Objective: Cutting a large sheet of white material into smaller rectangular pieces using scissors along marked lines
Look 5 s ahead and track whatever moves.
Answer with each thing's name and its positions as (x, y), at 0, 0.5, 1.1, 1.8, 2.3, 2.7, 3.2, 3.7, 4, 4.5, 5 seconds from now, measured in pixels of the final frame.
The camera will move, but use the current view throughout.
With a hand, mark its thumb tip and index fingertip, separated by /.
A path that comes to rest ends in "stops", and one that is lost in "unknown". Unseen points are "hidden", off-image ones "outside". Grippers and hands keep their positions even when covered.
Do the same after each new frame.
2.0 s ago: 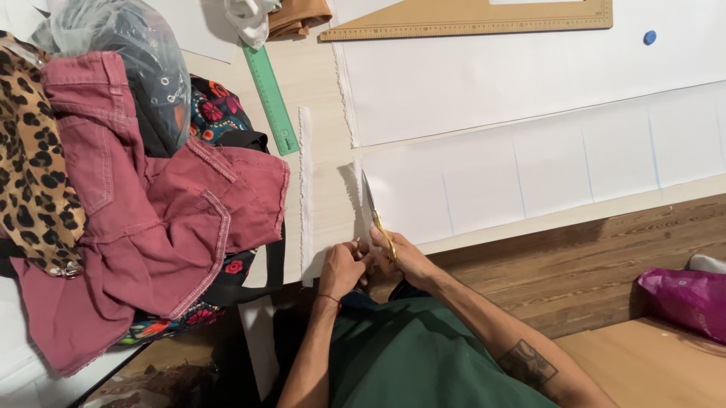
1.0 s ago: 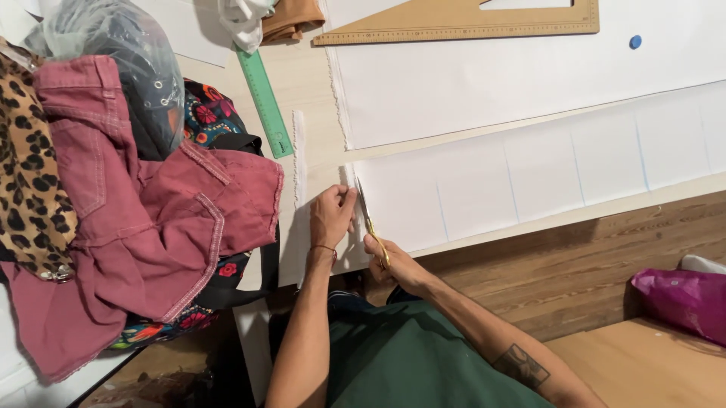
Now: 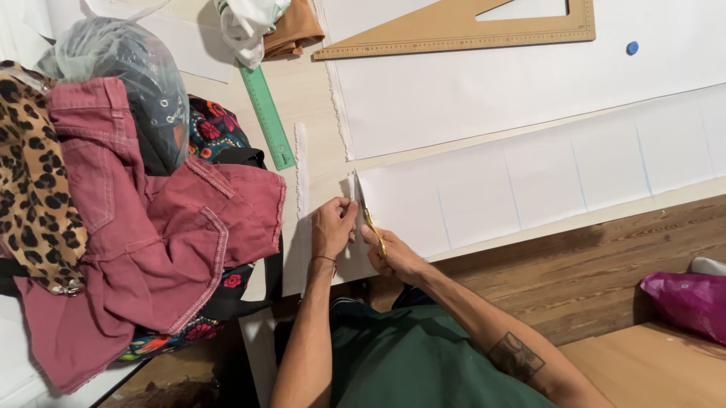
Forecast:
gold-handled scissors: (368, 216) (368, 214) (380, 263) (467, 305) (468, 284) (467, 282) (466, 283) (463, 279) (459, 276) (457, 267) (456, 256)
long white strip with blue lines: (542, 173) (551, 175) (551, 175) (594, 174) (617, 168) (608, 163) (594, 166) (591, 171) stops
thin frayed white offcut: (354, 214) (352, 215) (308, 198) stops
left hand: (355, 203)/(356, 207) (356, 208)/(356, 213) (338, 236)/(324, 212) (440, 266)/(436, 259) (456, 252)/(455, 257) (456, 247)/(456, 252) (456, 249)/(455, 252) (456, 256)/(456, 256) (460, 261)/(454, 263) (456, 262)/(453, 268) (459, 268)/(451, 270)
right hand: (360, 225)/(366, 245) (360, 220)/(362, 240) (382, 282)/(376, 292) (464, 324)/(475, 338) (467, 301)/(477, 316) (465, 299)/(473, 315) (462, 304)/(473, 315) (460, 299)/(472, 311) (456, 296)/(461, 310) (455, 284)/(461, 301) (454, 269)/(457, 287)

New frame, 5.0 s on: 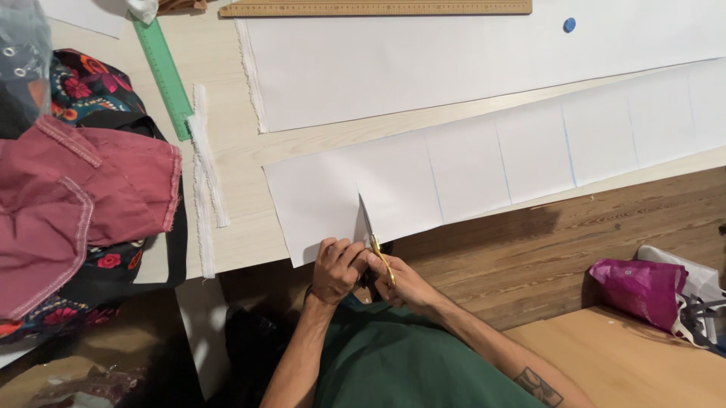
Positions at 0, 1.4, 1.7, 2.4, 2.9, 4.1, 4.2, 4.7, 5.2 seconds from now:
gold-handled scissors: (373, 239) (365, 214) (363, 206) (357, 182) (376, 207) (451, 253) stops
long white strip with blue lines: (505, 155) (501, 155) (501, 157) (500, 157) (538, 153) (604, 155) stops
left hand: (372, 252)/(366, 254) (380, 262)/(376, 242) (378, 260)/(376, 242) (376, 260)/(376, 239) (377, 260)/(375, 234) (446, 226)/(446, 226) stops
right hand: (369, 253)/(373, 272) (358, 228)/(363, 246) (356, 218)/(361, 237) (347, 193)/(356, 212) (377, 219)/(364, 246) (449, 271)/(449, 283) (447, 271)/(448, 284) (451, 271)/(452, 285) (451, 272)/(454, 286)

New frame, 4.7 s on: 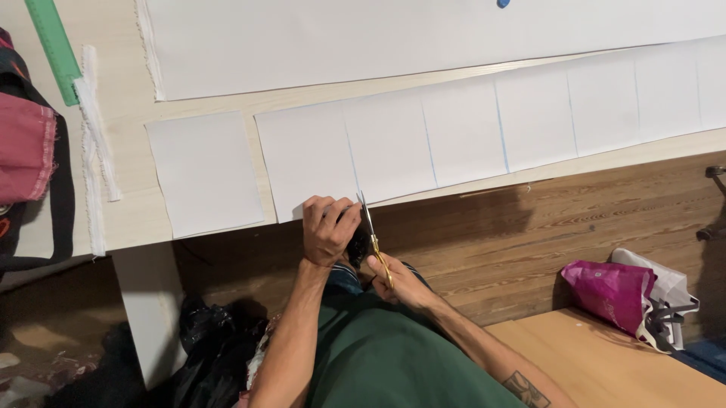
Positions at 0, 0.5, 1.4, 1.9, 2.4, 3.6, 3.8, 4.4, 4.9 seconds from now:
gold-handled scissors: (373, 239) (374, 240) (372, 237) (370, 227) (369, 215) (368, 202) (370, 197) (367, 201) (364, 190)
long white strip with blue lines: (499, 125) (500, 125) (501, 125) (502, 122) (503, 122) (514, 122) (516, 121) (518, 122) (510, 119)
left hand: (356, 205)/(358, 207) (357, 205)/(359, 207) (359, 207)/(358, 208) (360, 207)/(358, 210) (358, 209)/(357, 210) (370, 226)/(360, 213) stops
right hand: (370, 257)/(372, 273) (368, 258)/(373, 274) (367, 254)/(370, 270) (365, 244)/(368, 260) (364, 229)/(369, 248) (365, 208)/(358, 231) (377, 199)/(367, 228) (361, 214)/(359, 232) (358, 203)/(357, 222)

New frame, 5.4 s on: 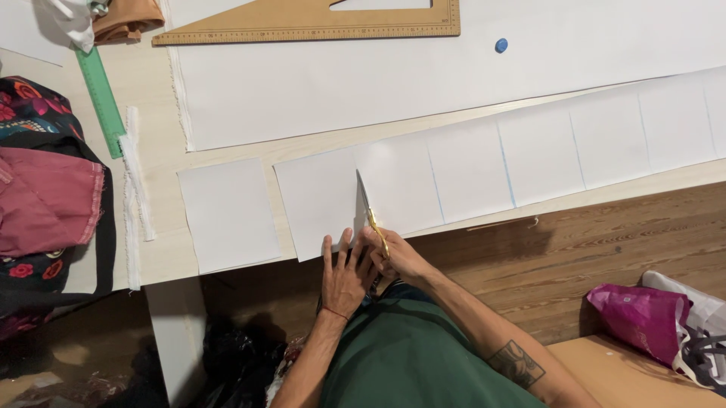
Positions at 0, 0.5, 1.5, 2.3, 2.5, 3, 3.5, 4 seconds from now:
gold-handled scissors: (370, 215) (367, 206) (361, 186) (438, 210) (418, 216) (380, 216) (403, 250) (403, 284)
long white strip with blue lines: (506, 160) (505, 160) (511, 159) (543, 163) (535, 170) (525, 174) (535, 174) (534, 175)
white rectangular piece: hidden hidden (322, 204) (300, 202) (253, 211) (232, 215) (225, 214) (225, 214)
left hand: (384, 265)/(379, 244) (383, 262)/(378, 242) (374, 261)/(376, 241) (314, 250)/(323, 238) (271, 258)/(280, 243) (246, 264)/(257, 246) (244, 279)/(270, 254) (381, 242)/(377, 242)
right hand: (364, 225)/(365, 243) (361, 214)/(364, 234) (353, 193)/(361, 213) (413, 230)/(426, 219) (394, 241)/(406, 225) (354, 236)/(368, 226) (400, 269)/(396, 284) (400, 300)/(404, 316)

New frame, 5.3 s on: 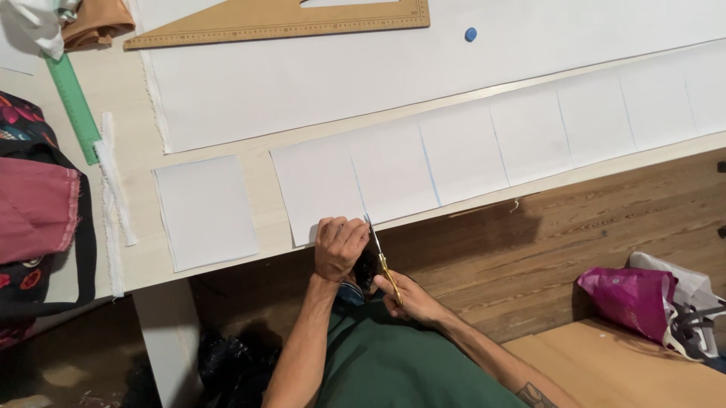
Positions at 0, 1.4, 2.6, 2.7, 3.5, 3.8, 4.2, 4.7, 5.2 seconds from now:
gold-handled scissors: (382, 261) (371, 236) (370, 225) (369, 224) (364, 210) (366, 210) (364, 208) (361, 197) (357, 180)
left hand: (364, 224)/(365, 226) (358, 235)/(361, 236) (359, 235)/(361, 218) (358, 236)/(361, 221) (368, 243)/(361, 231) (372, 248)/(364, 227) (379, 251)/(371, 224) (381, 252)/(371, 229) (377, 247)/(368, 226)
right hand: (376, 276)/(381, 290) (367, 251)/(370, 267) (363, 239)/(361, 253) (364, 239)/(364, 254) (358, 220)/(357, 239) (363, 216)/(358, 238) (358, 217)/(352, 235) (353, 208)/(357, 227) (349, 189)/(354, 209)

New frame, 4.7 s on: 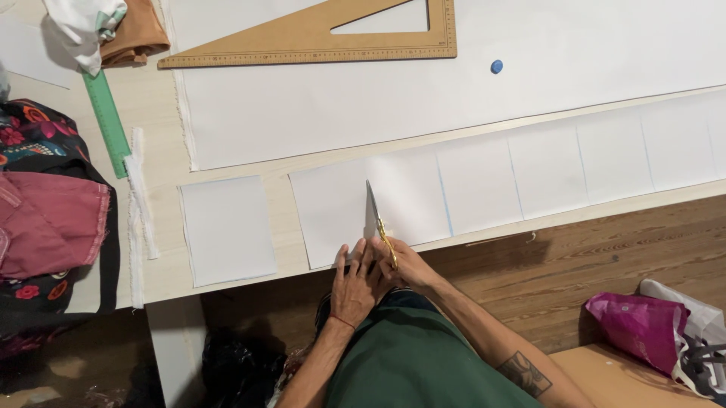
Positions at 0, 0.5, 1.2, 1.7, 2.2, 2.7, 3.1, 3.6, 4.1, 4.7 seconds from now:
gold-handled scissors: (380, 224) (377, 208) (372, 191) (441, 210) (391, 224) (374, 233) (400, 291) (399, 300) (393, 282) (391, 280)
long white strip with blue lines: (515, 176) (514, 174) (540, 173) (545, 176) (520, 183) (518, 186) (518, 186) (519, 189) (507, 183) (501, 177)
white rectangular piece: hidden hidden (333, 215) (328, 232) (238, 233) (233, 231) stops
left hand: (397, 280)/(388, 256) (394, 275)/(385, 252) (389, 274)/(386, 253) (334, 278)/(341, 267) (248, 276)/(260, 260) (246, 279)/(252, 259) (355, 269)/(349, 254) (366, 255)/(361, 247) (376, 251)/(375, 253) (379, 249)/(372, 254)
right hand: (372, 235)/(375, 253) (369, 217)/(373, 236) (363, 199)/(371, 218) (414, 232)/(425, 216) (372, 250)/(377, 222) (343, 261)/(361, 245) (392, 310)/(400, 324) (398, 313)/(399, 332) (389, 298)/(388, 312) (389, 296)/(388, 310)

